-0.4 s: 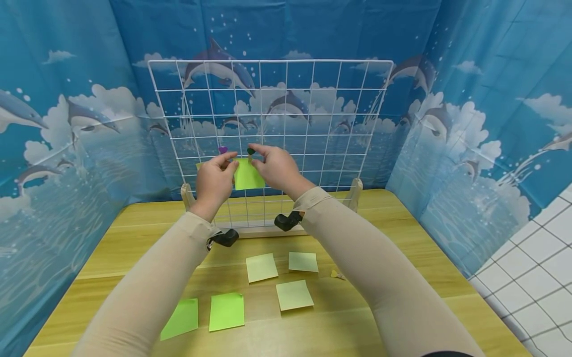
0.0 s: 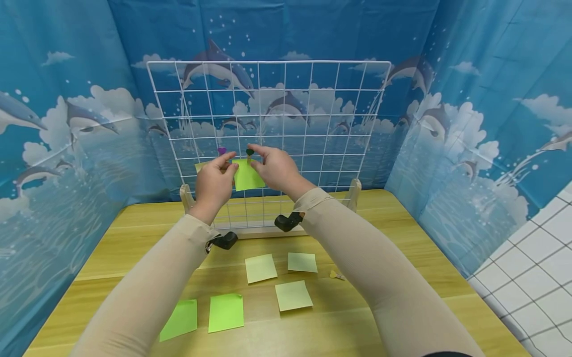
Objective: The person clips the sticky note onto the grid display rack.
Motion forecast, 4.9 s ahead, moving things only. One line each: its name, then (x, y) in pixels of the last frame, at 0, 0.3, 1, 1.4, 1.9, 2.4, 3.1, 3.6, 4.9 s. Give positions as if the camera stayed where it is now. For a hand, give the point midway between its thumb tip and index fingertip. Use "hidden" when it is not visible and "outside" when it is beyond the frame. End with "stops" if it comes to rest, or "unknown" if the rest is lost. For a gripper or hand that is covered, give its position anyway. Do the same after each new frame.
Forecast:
left hand: (245, 157) (244, 157) (240, 165) (241, 176) (241, 189) (244, 202) (250, 214) (253, 221) (262, 242)
right hand: (257, 153) (258, 154) (271, 160) (284, 170) (303, 181) (314, 192) (325, 201) (330, 209) (333, 235)

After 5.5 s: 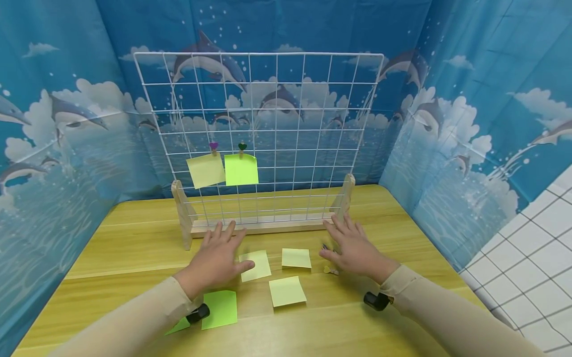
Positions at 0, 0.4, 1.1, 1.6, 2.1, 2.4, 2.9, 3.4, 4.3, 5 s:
pale yellow sticky note: (256, 265) (256, 265) (256, 265) (256, 265) (256, 265) (256, 265) (256, 265) (256, 265) (258, 265) (269, 231)
left hand: (259, 246) (259, 248) (256, 252) (255, 253) (254, 257) (253, 260) (254, 261) (255, 264) (256, 256) (266, 222)
right hand: (331, 236) (334, 239) (339, 243) (355, 250) (363, 259) (368, 261) stops

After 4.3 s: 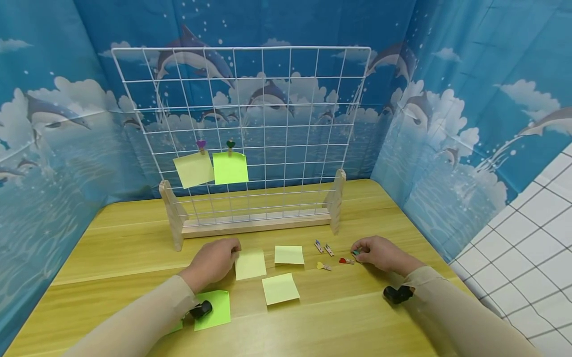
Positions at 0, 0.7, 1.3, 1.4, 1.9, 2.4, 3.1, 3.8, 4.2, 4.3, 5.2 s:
pale yellow sticky note: (250, 264) (260, 230) (268, 203) (268, 196) (267, 177) (266, 167) stops
teal heart clothespin: (355, 252) (355, 252) (356, 253) (356, 253) (356, 254) (356, 254) (356, 254) (357, 254) (361, 243) (359, 240) (311, 182)
left hand: (248, 255) (257, 221) (264, 193) (265, 188) (263, 167) (262, 152) stops
right hand: (363, 256) (363, 257) (363, 257) (363, 257) (363, 257) (363, 257) (364, 256) (364, 258) (365, 246) (362, 241) (321, 182)

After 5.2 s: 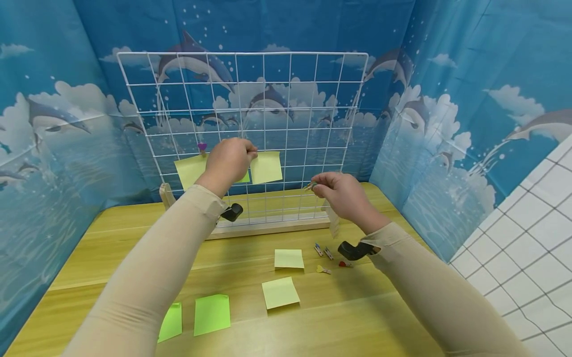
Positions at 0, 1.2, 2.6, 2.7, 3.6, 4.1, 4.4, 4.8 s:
teal heart clothespin: (311, 185) (273, 151) stops
right hand: (321, 185) (281, 148) stops

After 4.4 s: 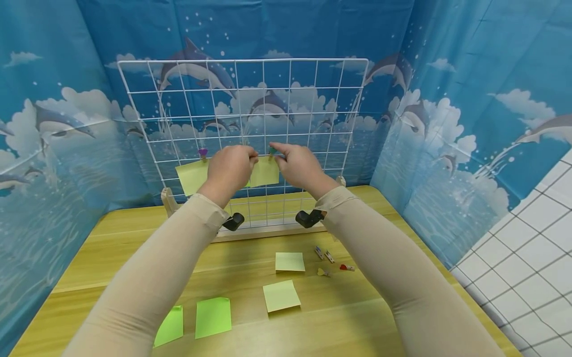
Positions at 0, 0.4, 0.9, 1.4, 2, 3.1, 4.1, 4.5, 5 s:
left hand: (267, 158) (269, 160) (268, 159) (264, 157) (252, 172) (234, 204) (233, 229) (234, 236) unknown
right hand: (279, 149) (278, 149) (279, 149) (280, 148) (286, 153) (303, 187) (312, 210) (313, 219) unknown

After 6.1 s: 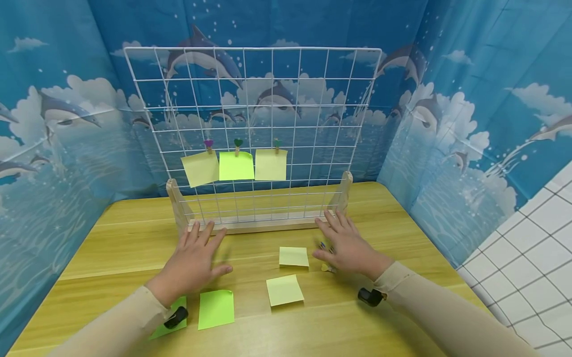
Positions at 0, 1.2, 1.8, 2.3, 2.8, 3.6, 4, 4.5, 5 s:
left hand: (239, 248) (223, 260) (210, 272) (197, 283) (186, 292) (183, 301) stops
right hand: (324, 235) (342, 244) (350, 251) (352, 258) (354, 261) stops

